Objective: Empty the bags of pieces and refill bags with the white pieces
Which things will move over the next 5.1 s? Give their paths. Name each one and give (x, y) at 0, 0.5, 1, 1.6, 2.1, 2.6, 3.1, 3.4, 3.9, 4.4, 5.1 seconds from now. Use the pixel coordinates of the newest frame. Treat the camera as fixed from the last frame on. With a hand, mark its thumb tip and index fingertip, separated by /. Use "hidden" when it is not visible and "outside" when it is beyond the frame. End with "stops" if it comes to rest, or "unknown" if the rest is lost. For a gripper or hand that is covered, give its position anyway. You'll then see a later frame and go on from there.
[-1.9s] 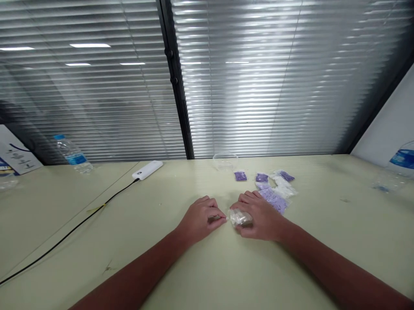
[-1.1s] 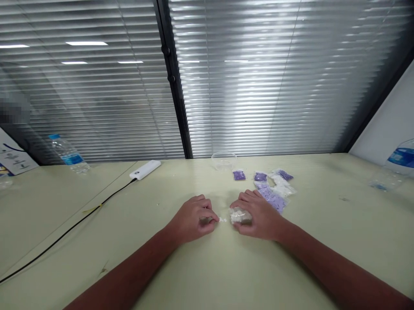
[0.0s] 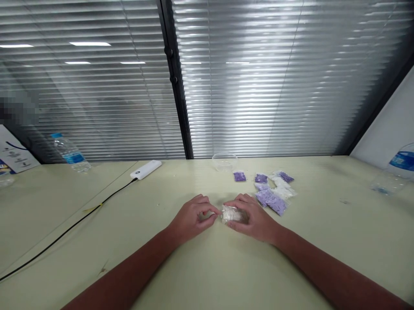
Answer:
small clear bag of white pieces: (230, 214) (236, 209) (234, 209) (231, 209) (235, 217) (232, 217) (237, 202) (236, 201) (236, 201) (236, 202) (231, 208)
left hand: (217, 215)/(220, 215) (224, 218)/(222, 218) (221, 211)/(219, 216) (217, 207)/(223, 208) (215, 216)/(220, 220) (217, 218)/(223, 220) (223, 216)/(223, 220) (224, 212)/(222, 220) (220, 205)/(223, 211) (220, 215)/(222, 216) (224, 202)/(228, 203)
right hand: (230, 225)/(225, 208) (234, 216)/(232, 204) (231, 219)/(229, 206) (231, 218)/(228, 205) (233, 226)/(232, 212) (229, 227)/(228, 213) (237, 205)/(234, 202) (236, 206)/(233, 201) (234, 207)/(233, 202) (234, 208)/(233, 203) (232, 213)/(229, 209)

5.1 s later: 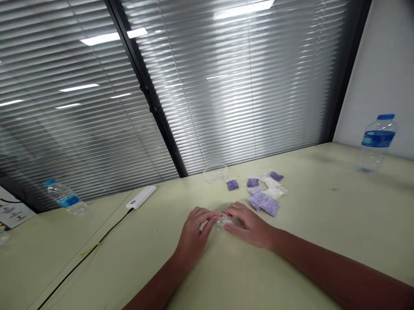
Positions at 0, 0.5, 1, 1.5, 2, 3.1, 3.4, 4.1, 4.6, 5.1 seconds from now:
small clear bag of white pieces: (224, 221) (227, 212) (226, 214) (224, 218) (233, 215) (227, 214) (227, 217) (230, 222) (223, 227) (226, 242)
left hand: (216, 217)/(221, 217) (217, 227)/(216, 228) (217, 225)/(216, 232) (212, 220)/(218, 219) (211, 225)/(216, 225) (214, 229)/(218, 228) (212, 217)/(211, 220) (218, 222)/(223, 226) (219, 224)/(217, 228) (218, 230)/(216, 239)
right hand: (225, 227)/(223, 223) (228, 217)/(225, 212) (227, 221)/(224, 213) (226, 227)/(221, 217) (231, 213)/(227, 210) (230, 222)/(226, 213) (228, 224)/(225, 215) (231, 210)/(220, 213) (229, 218)/(229, 222) (228, 232)/(229, 235)

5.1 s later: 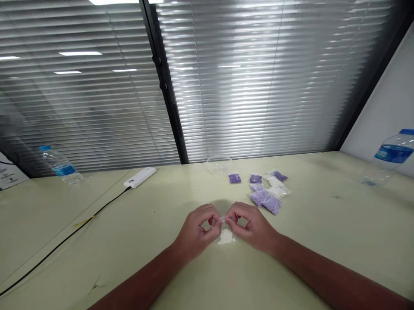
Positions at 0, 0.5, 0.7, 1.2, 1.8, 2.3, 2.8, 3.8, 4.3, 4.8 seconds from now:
small clear bag of white pieces: (226, 232) (225, 224) (223, 223) (208, 217) (198, 203) hidden hidden (169, 205) stops
clear round plastic bowl: (219, 165) (219, 165) (219, 165) (219, 165) (219, 165) (219, 165) (219, 165) (219, 165) (215, 176) (211, 210)
small bag of dark purple pieces: (279, 176) (279, 176) (279, 176) (279, 176) (279, 176) (277, 174) (285, 177) (290, 176) (265, 173) (250, 188)
left hand: (219, 219)/(216, 228) (218, 215)/(217, 222) (218, 212)/(219, 216) (201, 204)/(203, 206) (203, 202)/(198, 207) (209, 205)/(207, 201) (208, 205)/(207, 202) (212, 194)/(208, 180) (217, 181)/(217, 185) (211, 216)/(213, 221)
right hand: (229, 222)/(230, 225) (228, 218)/(231, 223) (229, 215)/(232, 218) (264, 189)/(253, 186) (256, 188)/(253, 190) (283, 175)/(281, 179) (284, 181)/(288, 172) (293, 182)/(292, 170) (269, 179)/(266, 174) unknown

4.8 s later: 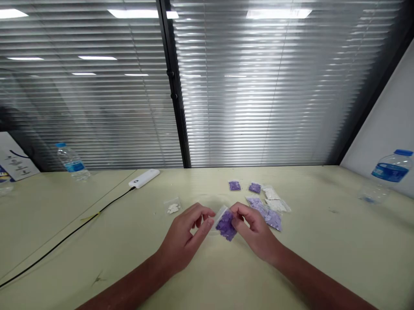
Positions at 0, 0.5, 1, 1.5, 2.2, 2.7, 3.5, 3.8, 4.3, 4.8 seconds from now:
small bag of dark purple pieces: (250, 195) (221, 220) (212, 219) (214, 221) (221, 187) (218, 199) (219, 198) (235, 195) (238, 207) (238, 207)
small bag of dark purple pieces: (255, 188) (255, 188) (255, 188) (255, 188) (255, 188) (255, 188) (255, 188) (255, 186) (255, 184) (226, 186)
left hand: (211, 220)/(213, 224) (212, 238)/(219, 236) (213, 240)/(216, 240) (209, 237)/(209, 241) (213, 187)/(210, 195) (219, 213)/(212, 195) (215, 211)/(212, 200) (200, 203)/(205, 192) (202, 206)/(206, 194) (209, 207)/(209, 197)

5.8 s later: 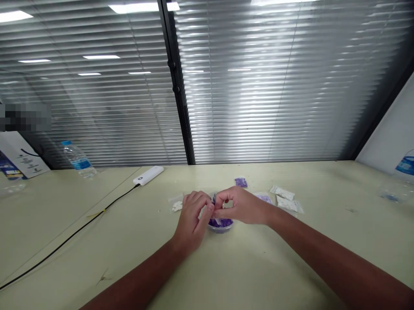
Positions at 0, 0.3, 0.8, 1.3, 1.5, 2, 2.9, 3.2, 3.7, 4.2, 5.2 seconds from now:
small bag of dark purple pieces: (215, 201) (216, 197) (214, 195) (221, 192) (223, 195) (223, 198) (218, 193) (225, 184) (239, 200) (239, 200) hidden
small bag of dark purple pieces: (241, 183) (241, 183) (241, 183) hidden hidden hidden hidden hidden (240, 183) (241, 187) (211, 190)
left hand: (212, 205)/(211, 215) (213, 204)/(212, 210) (207, 207)/(204, 213) (207, 197)/(208, 207) (206, 198)/(211, 203) (226, 215)/(219, 198) (222, 208)/(221, 198) (216, 204)/(215, 188) (213, 206)/(218, 197) (214, 206)/(216, 198) (213, 201)/(209, 208)
right hand: (213, 217)/(219, 215) (215, 212)/(217, 213) (219, 201)/(221, 203) (228, 180)/(227, 193) (225, 184)/(233, 197) (221, 185)/(233, 196) (221, 197)/(215, 188) (227, 181)/(223, 180) (241, 183)/(245, 186) (246, 188)/(243, 180) (211, 199)/(222, 207)

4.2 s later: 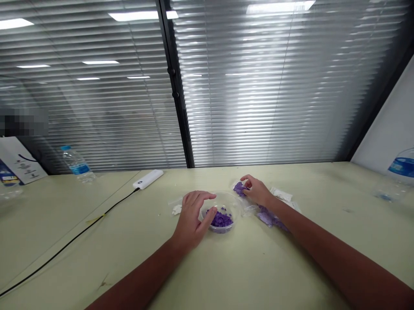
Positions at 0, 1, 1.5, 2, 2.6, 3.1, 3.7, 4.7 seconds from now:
small bag of dark purple pieces: (240, 189) (210, 192) (212, 193) (214, 199) (227, 196) (224, 199) (217, 196) (220, 193)
left hand: (214, 208)/(216, 200) (213, 204)/(209, 211) (214, 203)/(212, 207) (208, 200)/(205, 208) (208, 201)/(208, 189) (224, 214)/(216, 198) (222, 209)/(216, 196) (209, 197)/(211, 202)
right hand: (245, 190)/(242, 182) (211, 202)/(222, 209) (217, 200)/(227, 208) (216, 203)/(219, 199) (228, 210)/(229, 196) (227, 209)/(226, 198) (217, 199)/(231, 203) (220, 189)/(231, 196)

